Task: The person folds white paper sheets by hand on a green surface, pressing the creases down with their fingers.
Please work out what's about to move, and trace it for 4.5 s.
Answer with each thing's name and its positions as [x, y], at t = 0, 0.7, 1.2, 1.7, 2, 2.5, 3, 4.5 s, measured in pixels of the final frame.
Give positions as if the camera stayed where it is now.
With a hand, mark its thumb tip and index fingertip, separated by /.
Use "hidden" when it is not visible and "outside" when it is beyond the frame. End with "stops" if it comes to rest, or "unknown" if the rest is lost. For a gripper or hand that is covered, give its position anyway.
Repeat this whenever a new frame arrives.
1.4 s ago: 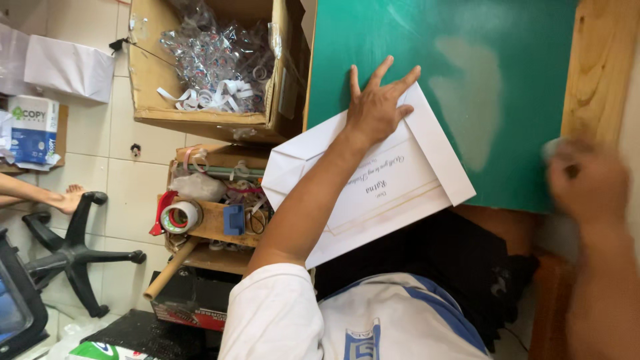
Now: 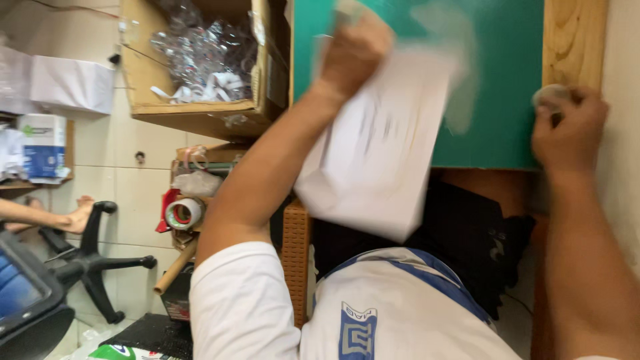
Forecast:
white printed paper sheet: [378, 138] [410, 153] [425, 145] [428, 138] [425, 139] [418, 143] [364, 83] [358, 87]
round translucent plastic creasing tool: [552, 100] [557, 98] [557, 98] [557, 98] [557, 98] [557, 98] [538, 87] [456, 122]
left hand: [366, 53]/[371, 44] [408, 82]/[387, 30] [387, 91]/[397, 58] [410, 118]/[409, 60] [422, 115]/[410, 57] [388, 148]/[345, 129] [422, 107]/[415, 83] [413, 118]/[434, 108]
right hand: [541, 122]/[543, 116] [421, 120]/[420, 92] [412, 91]/[419, 47] [414, 86]/[427, 32] [413, 87]/[414, 42] [420, 88]/[424, 51] [519, 105]/[526, 92] [462, 128]/[453, 118]

